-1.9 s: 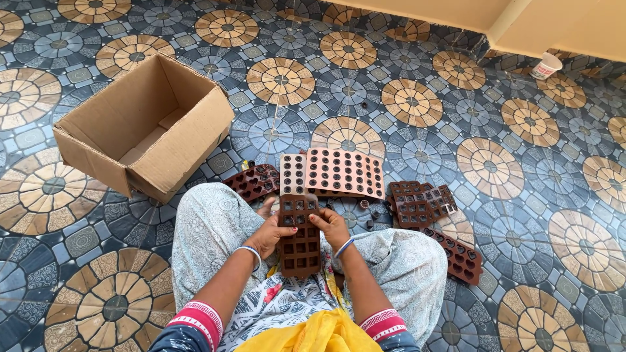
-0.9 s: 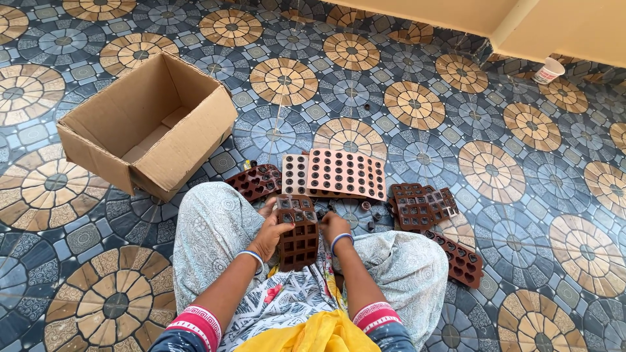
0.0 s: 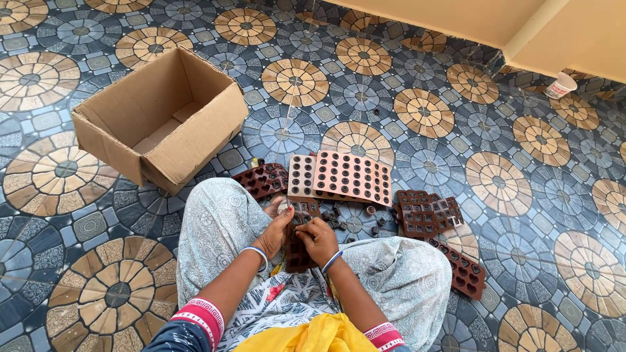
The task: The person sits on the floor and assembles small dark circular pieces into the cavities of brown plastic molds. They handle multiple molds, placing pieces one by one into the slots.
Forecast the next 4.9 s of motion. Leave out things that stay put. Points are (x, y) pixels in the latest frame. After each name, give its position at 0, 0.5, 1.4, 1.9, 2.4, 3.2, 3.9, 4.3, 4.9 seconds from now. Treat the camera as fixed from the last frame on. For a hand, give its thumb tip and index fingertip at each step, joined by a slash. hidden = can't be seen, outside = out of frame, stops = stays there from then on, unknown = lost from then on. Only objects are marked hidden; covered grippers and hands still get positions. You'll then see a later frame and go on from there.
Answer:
left hand: (289, 207)/(301, 207) (290, 207)/(302, 205) (287, 204)/(288, 196) (287, 204)/(290, 196) (287, 202)/(297, 202) (286, 201)/(295, 202) (300, 231)/(300, 215) stops
right hand: (299, 233)/(298, 228) (295, 232)/(299, 231) (327, 231)/(326, 220) (328, 228)/(326, 222) (323, 221)/(321, 214) (310, 233)/(303, 225) (336, 211)/(336, 210) (337, 230)/(334, 218) (335, 232)/(335, 221)

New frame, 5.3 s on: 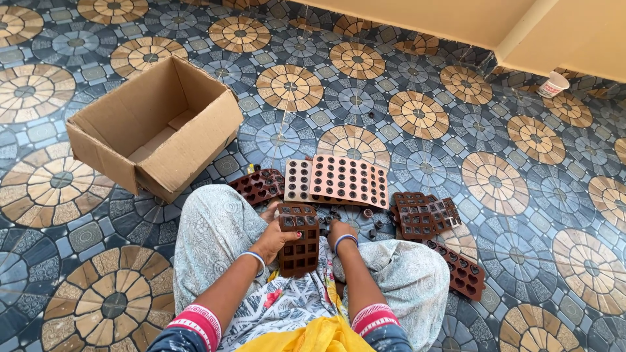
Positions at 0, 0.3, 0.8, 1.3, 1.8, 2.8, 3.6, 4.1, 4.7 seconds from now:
brown square-cavity mold: (299, 238) (297, 237) (297, 235) (297, 236) (297, 232) (297, 226) (289, 225) stops
small dark piece: hidden (323, 223) (309, 228) hidden hidden hidden hidden hidden hidden
left hand: (300, 236)/(299, 222) (298, 232)/(296, 217) (298, 230)/(296, 218) (297, 231)/(296, 218) (294, 234)/(290, 211) (288, 217)/(293, 207) (266, 203)/(288, 206) stops
right hand: (333, 235)/(334, 229) (327, 226)/(328, 221) (312, 229)/(314, 229) (310, 230)/(310, 225) (339, 205)/(338, 206) (336, 233)/(333, 220) (301, 234)/(302, 221) (290, 240)/(290, 235) (292, 237)/(289, 229)

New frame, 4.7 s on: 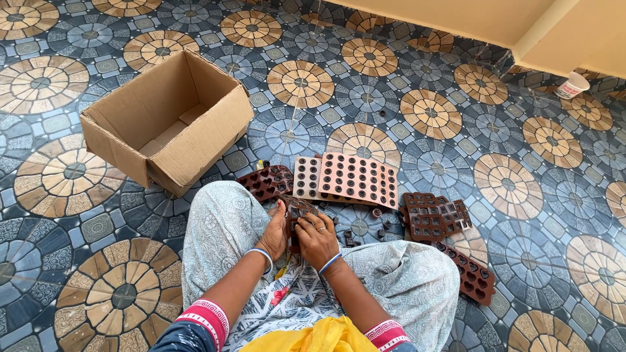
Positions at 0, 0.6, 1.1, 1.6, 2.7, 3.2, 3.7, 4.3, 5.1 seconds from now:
small dark piece: hidden hidden hidden (331, 209) (308, 225) hidden hidden hidden hidden
left hand: (279, 200)/(296, 206) (279, 202)/(296, 206) (280, 203)/(289, 202) (279, 200)/(295, 202) (277, 201)/(296, 205) (279, 201)/(300, 209) (297, 221)/(293, 203) stops
right hand: (301, 233)/(298, 225) (341, 215)/(334, 211) (325, 239)/(325, 227) (336, 211)/(334, 205) (308, 234)/(309, 218) (306, 227)/(307, 224) (346, 216)/(349, 212) (338, 233)/(336, 225) (322, 227)/(320, 222)

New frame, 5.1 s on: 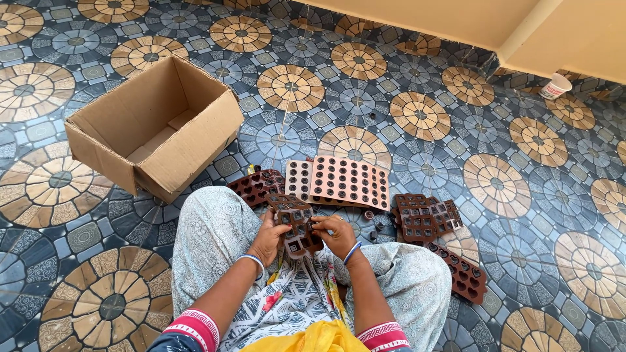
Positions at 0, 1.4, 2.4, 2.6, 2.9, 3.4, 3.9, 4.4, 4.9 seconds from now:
small dark piece: hidden hidden (343, 215) (339, 212) (304, 221) (294, 224) hidden hidden hidden
left hand: (289, 226)/(284, 206) (292, 228)/(294, 216) (288, 223)/(290, 209) (283, 218)/(288, 209) (281, 216)/(288, 210) (280, 215)/(285, 205) (282, 217)/(289, 208) (284, 219)/(292, 211) (278, 215)/(284, 204)
right hand: (315, 232)/(313, 228) (340, 222)/(344, 222) (343, 221)/(344, 212) (343, 217)/(340, 205) (308, 226)/(308, 214) (298, 229)/(298, 218) (292, 230)/(289, 226) (294, 230)/(291, 227) (328, 212)/(332, 213)

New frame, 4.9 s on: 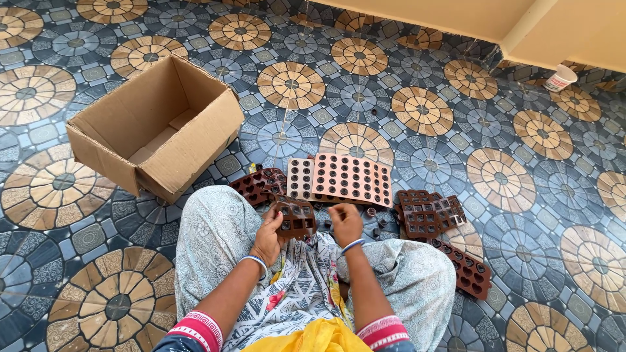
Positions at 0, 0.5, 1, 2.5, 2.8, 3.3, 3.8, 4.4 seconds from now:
small dark piece: hidden hidden hidden hidden hidden hidden (324, 215) (308, 221)
left hand: (280, 214)/(286, 202) (290, 219)/(289, 207) (291, 224)/(285, 207) (292, 224)/(287, 207) (292, 224)/(289, 207) (292, 226)/(288, 208) (291, 224)/(285, 206) (289, 221)/(286, 203)
right hand: (330, 209)/(334, 211) (328, 221)/(327, 220) (320, 221)/(315, 213) (300, 221)/(303, 222) (297, 223)/(301, 224) (337, 235)/(337, 225) (323, 220)/(326, 210) (312, 226)/(311, 218)

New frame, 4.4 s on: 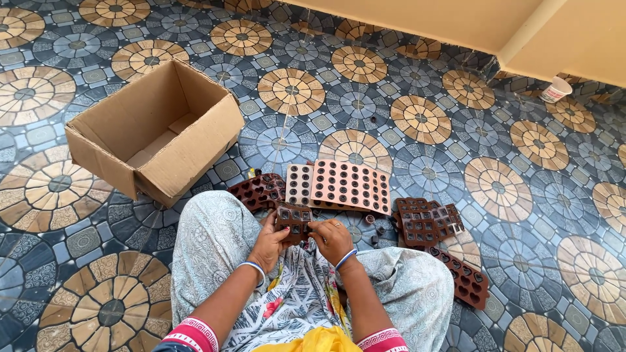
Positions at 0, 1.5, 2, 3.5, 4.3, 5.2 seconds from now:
brown square-cavity mold: (293, 222) (296, 222) (298, 223) (467, 257) stops
dark brown square-cavity mold: (419, 226) (419, 226) (419, 226) (423, 221) (326, 209) (307, 236)
left hand: (288, 228)/(286, 209) (292, 230)/(286, 209) (294, 230)/(293, 211) (301, 240)/(306, 232) (303, 218)/(314, 220) (307, 225)/(311, 220)
right hand: (312, 233)/(311, 225) (308, 231)/(311, 228) (313, 228)/(312, 222) (402, 224)/(417, 209) (355, 217)/(344, 214) (316, 231)/(319, 218)

